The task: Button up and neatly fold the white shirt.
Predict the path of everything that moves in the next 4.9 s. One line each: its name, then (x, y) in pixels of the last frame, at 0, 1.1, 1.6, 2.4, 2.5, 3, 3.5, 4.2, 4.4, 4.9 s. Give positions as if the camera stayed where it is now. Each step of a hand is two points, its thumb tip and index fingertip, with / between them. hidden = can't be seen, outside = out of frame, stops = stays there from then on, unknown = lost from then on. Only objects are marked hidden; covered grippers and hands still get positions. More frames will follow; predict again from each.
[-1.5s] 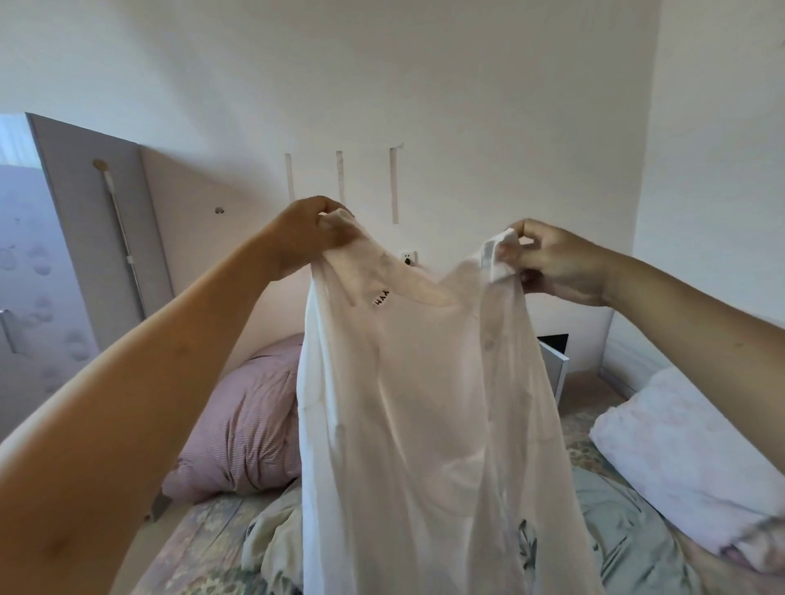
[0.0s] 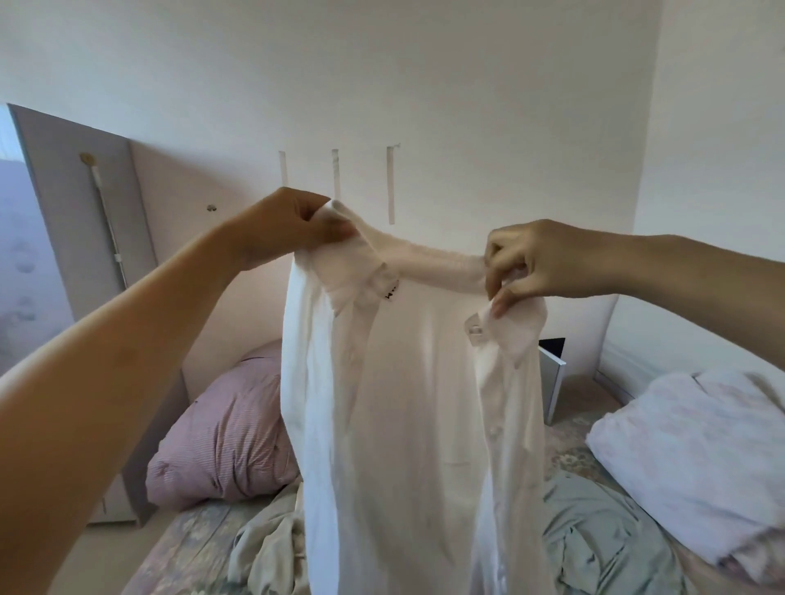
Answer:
white button-up shirt: (420, 448) (468, 511) outside outside outside outside outside outside outside outside
left hand: (356, 229)/(332, 241) (407, 330)/(383, 336) (460, 498)/(447, 509) outside outside outside outside outside outside outside
right hand: (487, 313)/(488, 301) (503, 346)/(509, 338) (594, 535)/(600, 541) outside outside outside outside outside outside outside

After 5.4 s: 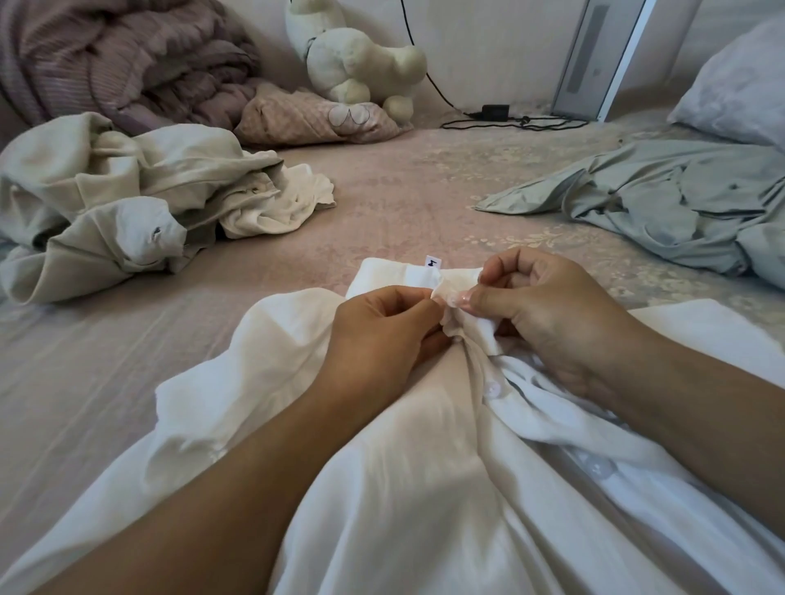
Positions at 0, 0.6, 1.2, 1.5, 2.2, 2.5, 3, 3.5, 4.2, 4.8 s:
white button-up shirt: (460, 448) (461, 449) (462, 449) (459, 449) (462, 449) (463, 440) (461, 443) (499, 482) (510, 550) (488, 542)
left hand: (442, 304)/(450, 309) (465, 301)/(451, 306) (455, 304)/(448, 313) (441, 296)/(438, 309) (447, 300)/(439, 276) (456, 290)/(460, 277) (458, 285)/(457, 289) (515, 345)/(482, 343) (476, 337)/(429, 340) (435, 361)/(439, 398)
right hand: (450, 302)/(476, 281) (461, 297)/(468, 287) (459, 289)/(459, 278) (462, 288)/(454, 271) (463, 293)/(458, 289) (479, 279)/(483, 283) (472, 281)/(473, 280) (505, 301)/(483, 290) (500, 370)/(495, 368) (491, 377)/(491, 390)

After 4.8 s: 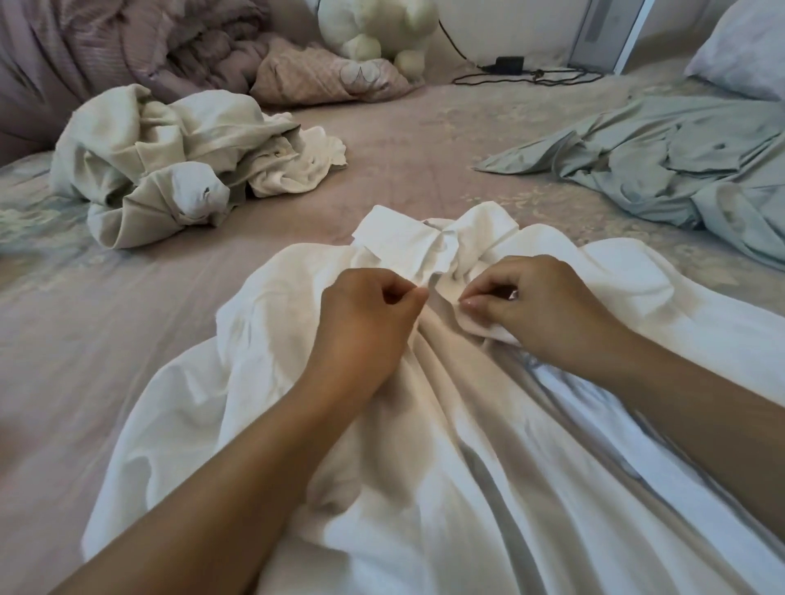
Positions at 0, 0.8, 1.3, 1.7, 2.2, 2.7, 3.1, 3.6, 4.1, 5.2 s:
white button-up shirt: (451, 405) (448, 398) (448, 400) (449, 399) (450, 398) (449, 400) (449, 399) (448, 397) (448, 397) (486, 459)
left hand: (421, 287)/(422, 312) (438, 304)/(442, 305) (433, 287)/(447, 300) (454, 301)/(443, 317) (454, 304)/(450, 308) (454, 300)/(460, 310) (440, 290)/(453, 312) (445, 292)/(453, 308) (448, 278)/(453, 292) (455, 384)/(428, 420)
right hand: (463, 301)/(460, 308) (450, 304)/(459, 290) (447, 305)/(461, 293) (452, 301)/(459, 290) (453, 290)/(467, 281) (457, 288)/(471, 274) (453, 288)/(468, 270) (456, 284)/(472, 274) (458, 279)/(484, 265) (522, 370)/(523, 366)

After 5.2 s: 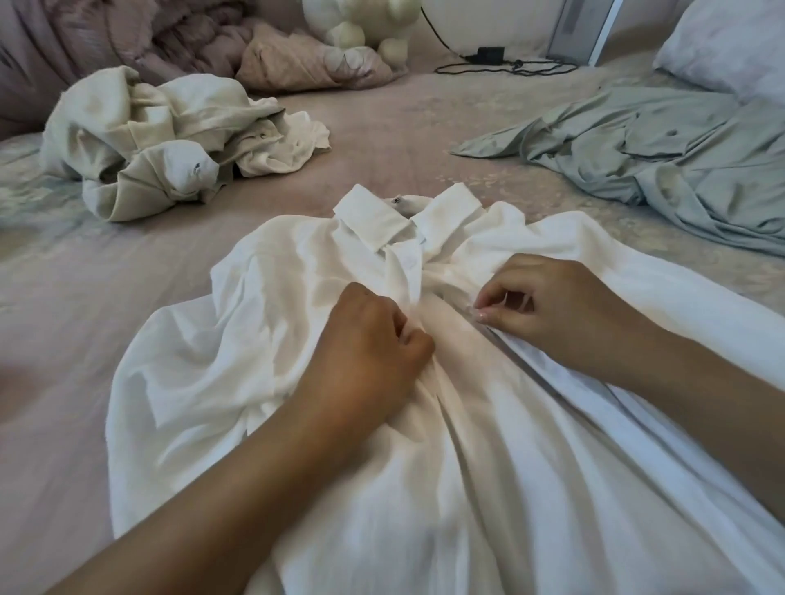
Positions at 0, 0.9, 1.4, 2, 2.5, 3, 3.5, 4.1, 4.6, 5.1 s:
white button-up shirt: (442, 386) (436, 383) (438, 384) (441, 384) (441, 386) (441, 386) (443, 387) (441, 386) (453, 421) (460, 444)
left hand: (416, 324)/(393, 353) (423, 301)/(425, 314) (420, 305)/(431, 306) (439, 326)/(438, 323) (440, 323)/(440, 325) (443, 319)/(450, 324) (448, 320)/(451, 329) (435, 301)/(436, 312) (515, 358)/(481, 354) (479, 545)/(435, 331)
right hand: (474, 316)/(476, 313) (440, 313)/(447, 328) (440, 312)/(447, 326) (445, 304)/(443, 324) (447, 308)/(442, 328) (448, 314)/(443, 331) (453, 322)/(451, 329) (452, 306)/(459, 288) (505, 336)/(496, 321) (546, 400)/(555, 404)

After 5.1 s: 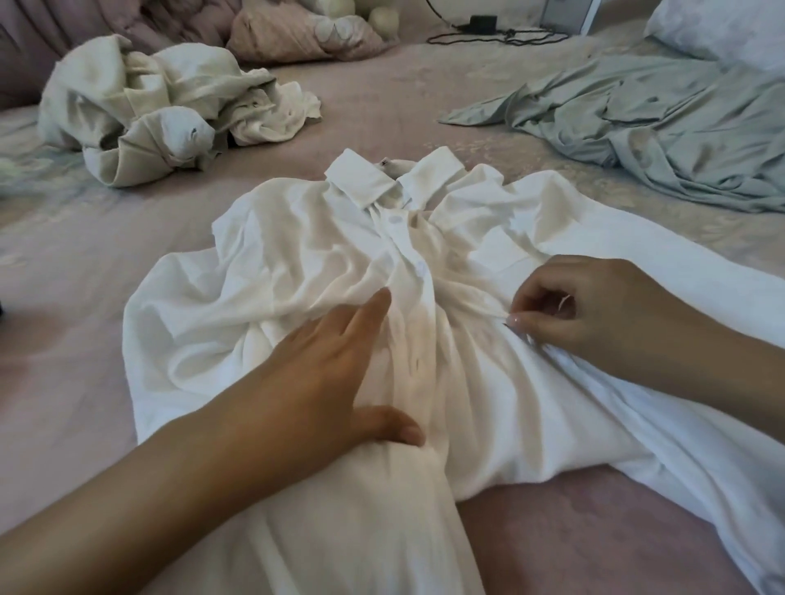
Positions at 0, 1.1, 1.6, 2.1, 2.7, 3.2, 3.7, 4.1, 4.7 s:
white button-up shirt: (432, 356) (431, 369) (416, 363) (416, 364) (422, 365) (423, 369) (425, 368) (430, 368) (430, 364)
left hand: (442, 422)/(409, 259) (410, 350)/(391, 374) (411, 321)/(412, 330) (405, 327)/(414, 345) (418, 321)/(431, 343) (427, 346)/(432, 346) (437, 340)/(436, 343) (440, 340)/(440, 343) (432, 328)/(436, 338)
right hand: (508, 324)/(515, 325) (446, 314)/(460, 325) (422, 332)/(435, 351) (433, 342)/(444, 354) (426, 339)/(434, 355) (431, 342)/(431, 351) (424, 320)/(423, 356) (439, 330)/(432, 358) (443, 326)/(448, 353)

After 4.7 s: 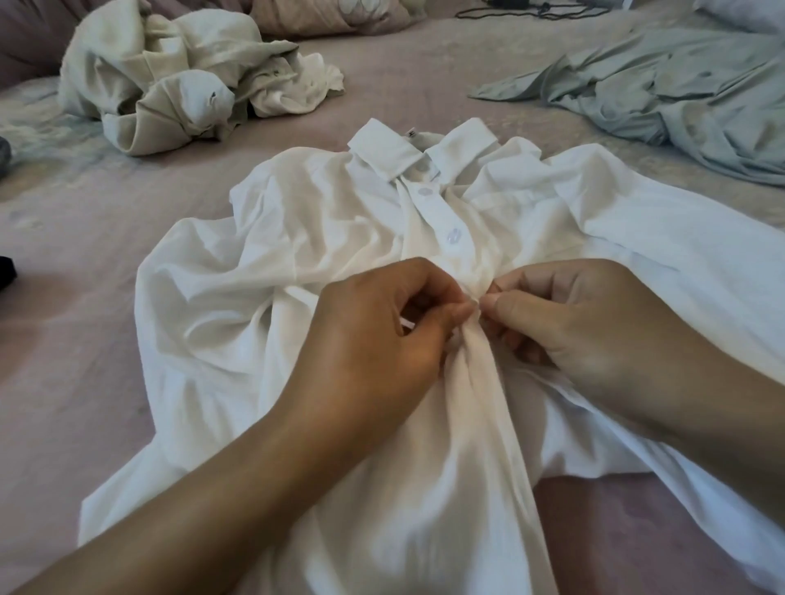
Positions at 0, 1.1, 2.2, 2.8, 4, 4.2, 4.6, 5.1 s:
white button-up shirt: (464, 343) (443, 320) (451, 337) stops
left hand: (468, 303)/(474, 314) (421, 162)/(413, 187) (436, 301)/(418, 308) (425, 286)/(400, 310) (452, 286)/(450, 281) (442, 287)/(447, 284) (442, 285)/(446, 285) (438, 280)/(448, 283)
right hand: (478, 303)/(482, 333) (450, 182)/(452, 203) (490, 267)/(497, 273) (479, 284)/(490, 290) (465, 276)/(476, 305) (473, 277)/(481, 291) (459, 286)/(469, 303) (466, 276)/(478, 292)

